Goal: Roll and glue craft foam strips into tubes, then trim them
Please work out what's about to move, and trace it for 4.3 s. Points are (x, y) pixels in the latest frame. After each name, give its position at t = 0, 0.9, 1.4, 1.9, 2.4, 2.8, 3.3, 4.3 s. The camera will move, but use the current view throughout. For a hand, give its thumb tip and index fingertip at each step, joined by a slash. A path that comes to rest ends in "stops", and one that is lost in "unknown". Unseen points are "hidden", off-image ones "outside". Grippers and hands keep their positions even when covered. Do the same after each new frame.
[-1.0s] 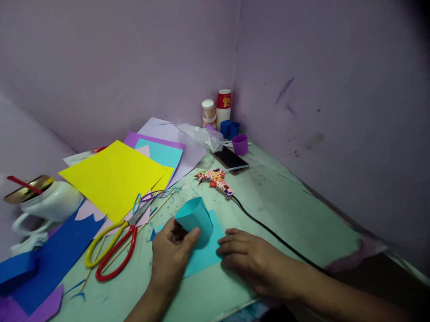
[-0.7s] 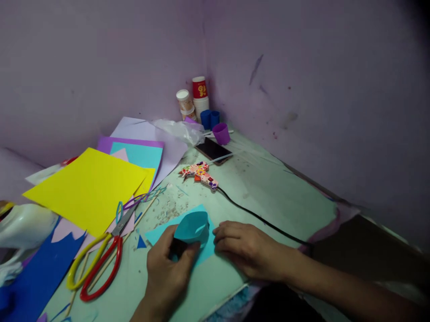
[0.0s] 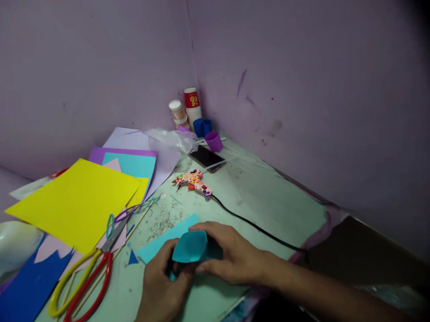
turquoise foam tube: (190, 250) (155, 232) (151, 223) (140, 233) (158, 235) (150, 236) (142, 228) (159, 243)
left hand: (194, 256)/(190, 248) (159, 244)/(160, 242) (134, 239)/(130, 227) (132, 236)/(135, 249) (159, 244)/(163, 252) (153, 247)/(157, 256) (139, 242)/(144, 232) (153, 247)/(152, 244)
right hand: (198, 277)/(190, 231) (177, 209)/(175, 194) (158, 239)/(157, 212) (164, 227)/(164, 206) (158, 243)/(166, 245) (161, 236)/(169, 242) (167, 231)/(162, 198) (156, 246)/(161, 242)

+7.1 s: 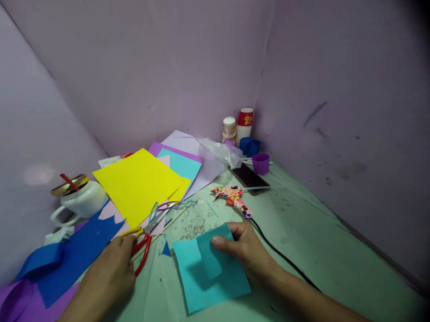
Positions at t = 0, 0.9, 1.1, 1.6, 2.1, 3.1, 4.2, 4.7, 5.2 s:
turquoise foam tube: (214, 250) (213, 246) (214, 244) (213, 247) (214, 239) (218, 243) (217, 241) (209, 260) (207, 261)
red and yellow scissors: (143, 235) (113, 239) (131, 223) (116, 239) (173, 241) (180, 255) hidden (159, 248) (167, 255)
left hand: (127, 259)/(137, 241) (137, 232)/(140, 224) (151, 218)/(151, 210) (129, 232)/(143, 229) (173, 244)/(187, 223) (169, 260)/(186, 233) unknown
right hand: (209, 242)/(215, 249) (210, 238)/(216, 245) (211, 237)/(216, 243) (210, 238)/(216, 245) (211, 233)/(212, 235) (209, 242)/(206, 242) (213, 234)/(216, 237) (203, 250)/(209, 255) (201, 251)/(208, 254)

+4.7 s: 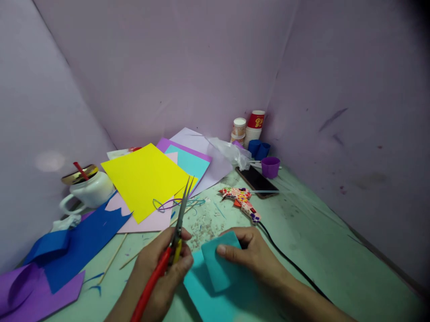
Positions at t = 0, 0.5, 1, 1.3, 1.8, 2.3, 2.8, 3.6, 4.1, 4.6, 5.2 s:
turquoise foam tube: (220, 260) (218, 262) (233, 232) (235, 236) (236, 240) (232, 241) (232, 238) (232, 239) (233, 241) stops
red and yellow scissors: (173, 243) (180, 251) (190, 249) (191, 251) (192, 250) (181, 248) (188, 250) (188, 251) (188, 253) stops
left hand: (191, 248)/(189, 239) (195, 248)/(196, 238) (176, 259)/(196, 230) (176, 257)/(197, 233) (179, 259)/(198, 235) (184, 252)/(192, 242) (176, 255)/(195, 233) (176, 258)/(194, 237) (174, 261)/(195, 239) (176, 261)/(194, 243) (174, 263)/(195, 245)
right hand: (216, 250)/(220, 255) (212, 251)/(218, 254) (226, 234)/(228, 235) (224, 240)/(224, 242) (223, 241)/(224, 243) (226, 232)/(230, 236) (224, 239)/(227, 240) (224, 240)/(226, 242) (223, 244)/(224, 244) stops

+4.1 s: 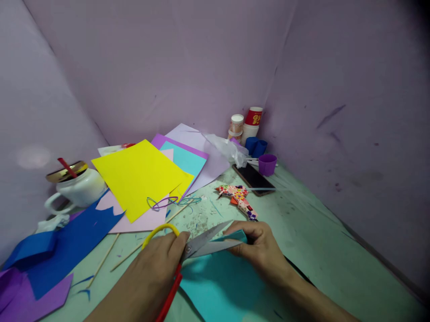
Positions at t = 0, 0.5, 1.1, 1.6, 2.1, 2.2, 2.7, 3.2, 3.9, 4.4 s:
turquoise foam tube: (230, 240) (231, 241) (229, 243) (229, 244) (227, 247) (226, 247) (222, 244) (217, 238) (204, 250) (208, 242)
red and yellow scissors: (182, 253) (181, 255) (182, 256) (181, 257) (182, 258) (182, 258) (148, 220) (137, 225) stops
left hand: (168, 261)/(190, 238) (170, 262)/(190, 242) (168, 264)/(190, 244) (165, 263)/(189, 243) (165, 263)/(189, 245) (165, 264)/(189, 245) (149, 225)/(150, 222) (173, 230)/(164, 207) (212, 262)/(200, 220) (207, 251)/(198, 221)
right hand: (219, 244)/(221, 244) (221, 245)/(220, 245) (219, 246)/(221, 246) (221, 246)/(220, 246) (221, 244)/(222, 247) (221, 243)/(223, 246) (220, 233)/(221, 234) (222, 227)/(216, 221) (208, 275)/(201, 218) (211, 251)/(206, 220)

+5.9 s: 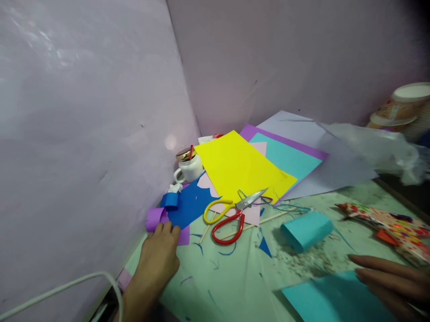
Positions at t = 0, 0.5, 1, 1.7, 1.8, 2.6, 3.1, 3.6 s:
purple foam sheet with cutouts: (180, 236) (149, 214) (302, 201) (366, 261) (359, 256) (353, 279) (361, 277) (384, 284)
left hand: (164, 251)/(178, 241) (145, 203)/(148, 204) (264, 258)/(288, 249) (324, 253)/(307, 253) (322, 253)/(305, 256) (288, 219)/(270, 216) (282, 219)/(264, 218) (268, 201)/(252, 207)

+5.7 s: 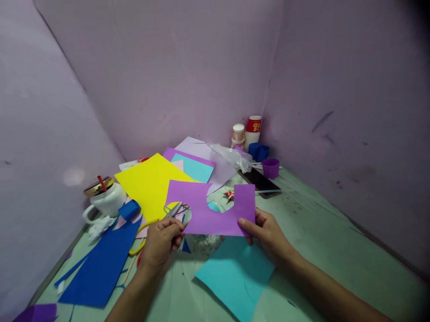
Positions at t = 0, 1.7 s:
purple foam sheet with cutouts: (210, 217) (89, 259)
left hand: (185, 226)/(182, 231) (97, 292)/(79, 279)

